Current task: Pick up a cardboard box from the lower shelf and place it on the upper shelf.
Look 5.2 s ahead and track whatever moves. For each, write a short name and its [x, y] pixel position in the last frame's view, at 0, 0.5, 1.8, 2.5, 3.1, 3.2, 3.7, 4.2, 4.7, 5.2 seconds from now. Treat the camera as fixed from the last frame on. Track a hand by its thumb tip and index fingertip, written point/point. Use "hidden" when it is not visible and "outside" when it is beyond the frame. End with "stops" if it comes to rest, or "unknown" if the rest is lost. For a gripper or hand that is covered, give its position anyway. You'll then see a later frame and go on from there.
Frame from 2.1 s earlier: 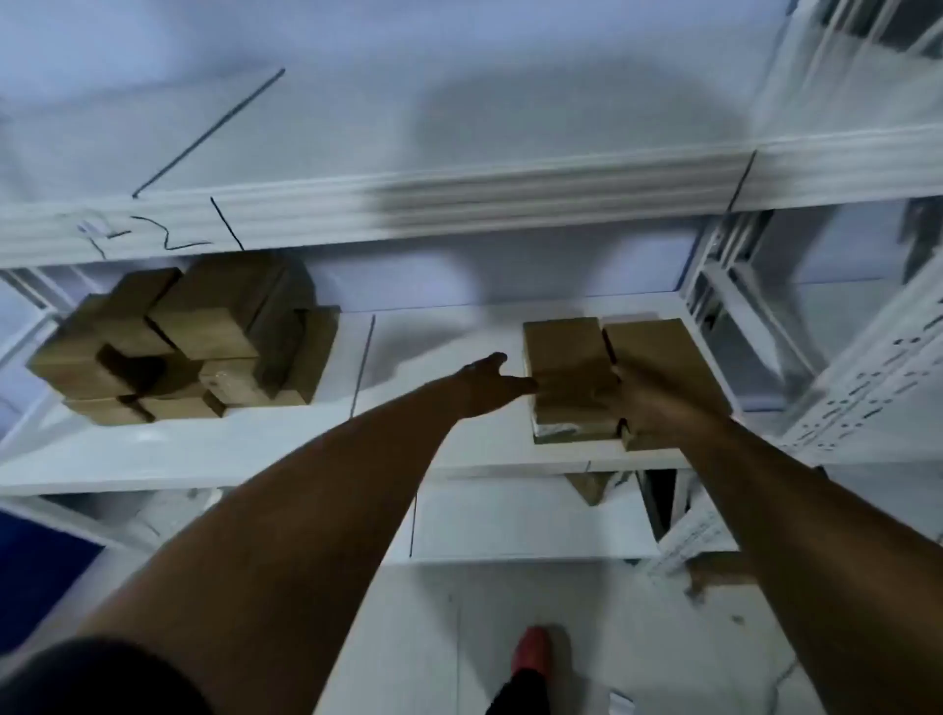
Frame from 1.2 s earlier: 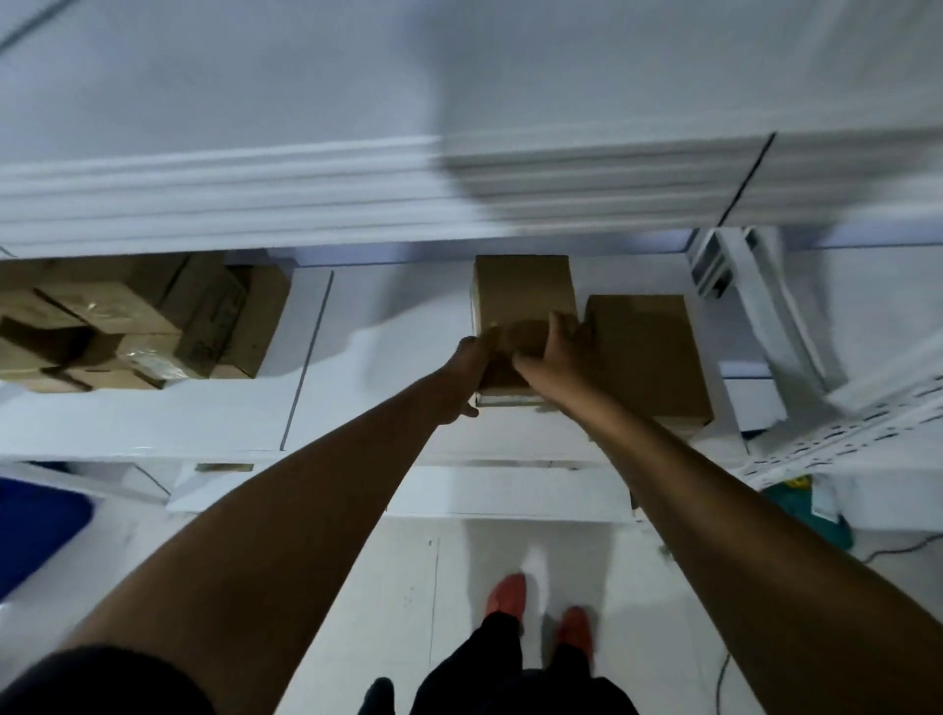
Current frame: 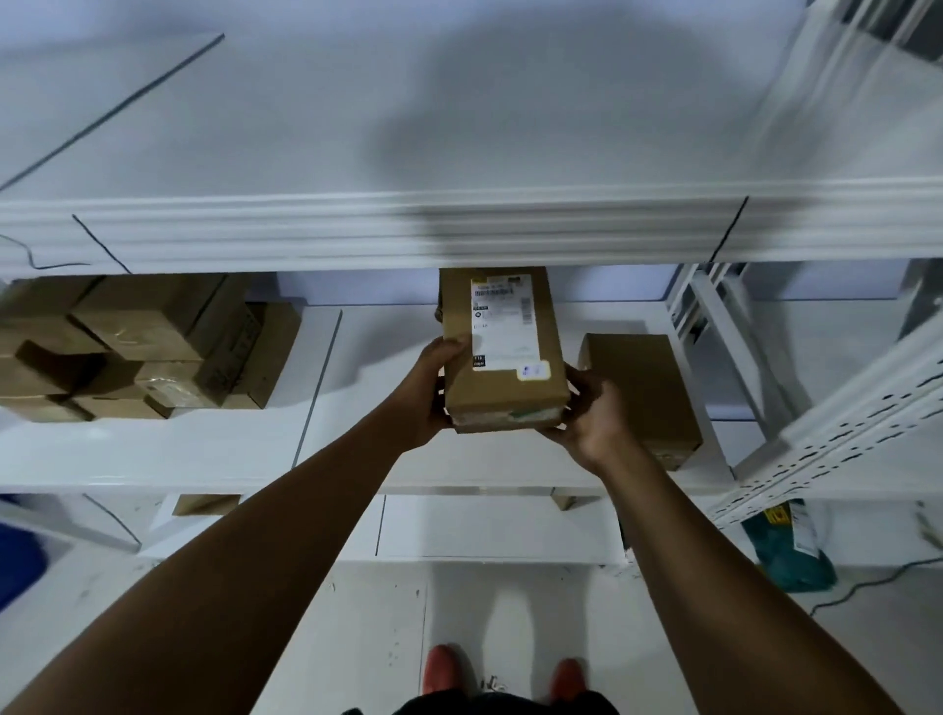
cardboard box with green and white tape: [501, 348] [501, 373] [434, 380] [242, 427] outside outside outside outside outside outside
left hand: [469, 340]/[475, 345] [468, 408]/[472, 362] [402, 409]/[407, 369] [197, 458]/[211, 429] outside outside outside outside outside outside
right hand: [575, 376]/[549, 364] [543, 402]/[542, 364] [477, 408]/[481, 365] [306, 415]/[299, 384] outside outside outside outside outside outside

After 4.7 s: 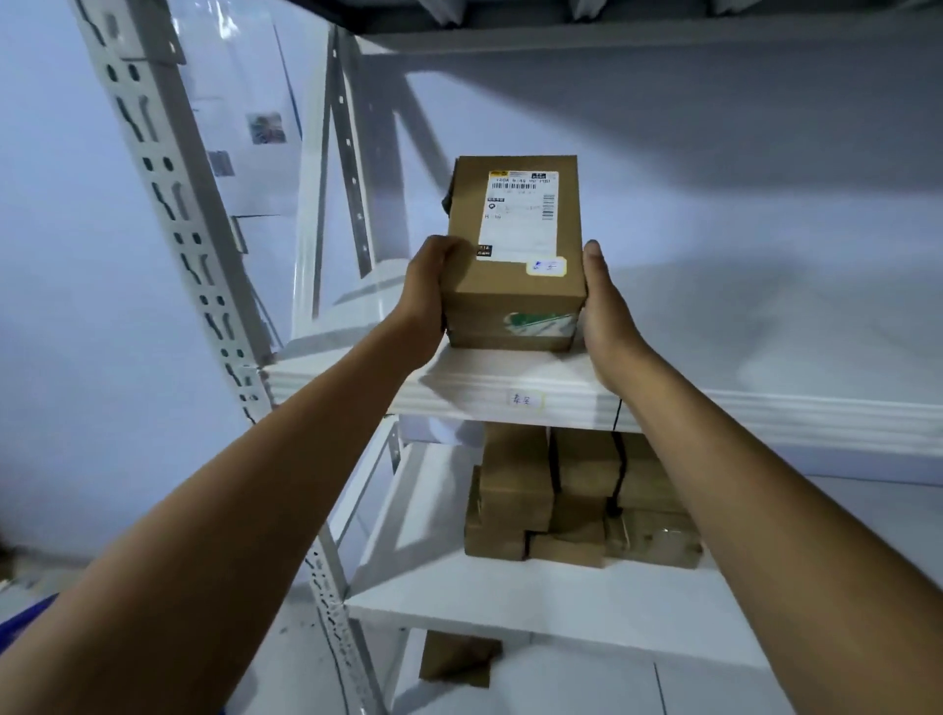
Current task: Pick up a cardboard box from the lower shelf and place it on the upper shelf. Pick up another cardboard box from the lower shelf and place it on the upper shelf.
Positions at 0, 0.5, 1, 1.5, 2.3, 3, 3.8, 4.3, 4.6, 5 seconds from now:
cardboard box with green and white tape: [513, 251] [517, 301] [520, 300] [521, 307] [521, 307] hidden hidden hidden hidden hidden
left hand: [458, 245]/[483, 258] [451, 250]/[486, 271] [462, 245]/[487, 270] [537, 121]/[537, 127] outside outside outside outside outside outside
right hand: [592, 250]/[541, 268] [598, 243]/[571, 281] [602, 254]/[548, 286] [699, 164]/[668, 180] outside outside outside outside outside outside

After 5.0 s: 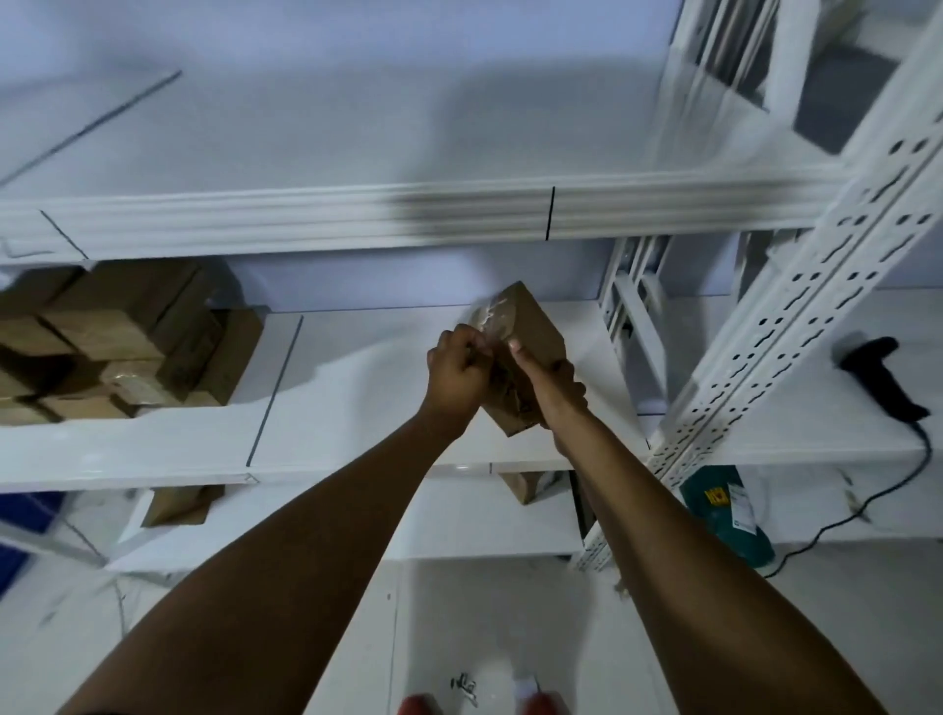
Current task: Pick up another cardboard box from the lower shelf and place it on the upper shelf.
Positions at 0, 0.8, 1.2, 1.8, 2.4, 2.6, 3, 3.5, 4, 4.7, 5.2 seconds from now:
cardboard box with handwritten numbers: [519, 357] [494, 327] [484, 351] [489, 353] [493, 352] [488, 356] [479, 359] [482, 357] [494, 352] [273, 421] outside
left hand: [482, 354]/[492, 351] [471, 320]/[452, 340] [473, 368]/[440, 334] [461, 351]/[444, 327] [458, 359]/[442, 332] [454, 358]/[441, 340] [443, 366]/[430, 343] [447, 366]/[434, 341] [462, 361]/[444, 336] [224, 442]/[220, 420] outside
right hand: [509, 340]/[552, 362] [572, 332]/[514, 354] [561, 355]/[542, 352] [540, 352]/[529, 346] [542, 347]/[533, 338] [538, 351]/[529, 347] [532, 355]/[522, 346] [541, 357]/[529, 348] [557, 355]/[546, 347] [325, 404]/[318, 396] outside

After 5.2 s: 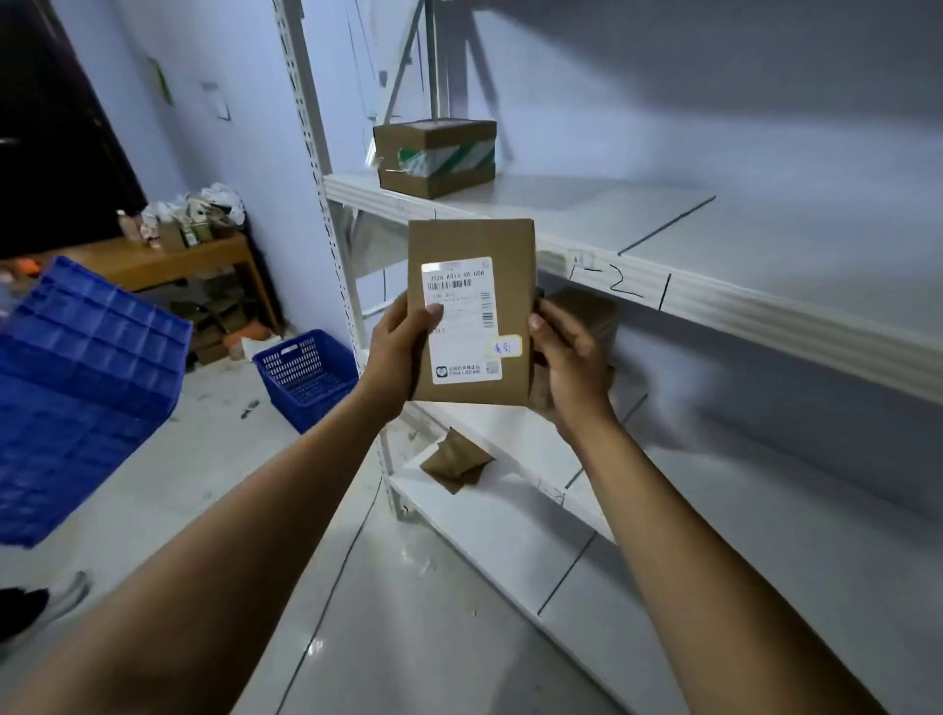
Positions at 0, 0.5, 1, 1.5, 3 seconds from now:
cardboard box with handwritten numbers: [471, 311] [553, 126] [608, 124] [601, 152] [599, 181]
left hand: [435, 314]/[439, 304] [521, 136]/[524, 145] [570, 128]/[592, 136] [558, 135]/[594, 152] [538, 148]/[557, 173]
right hand: [525, 320]/[526, 300] [619, 144]/[614, 128] [639, 137]/[646, 125] [668, 148]/[626, 155] [661, 160]/[651, 180]

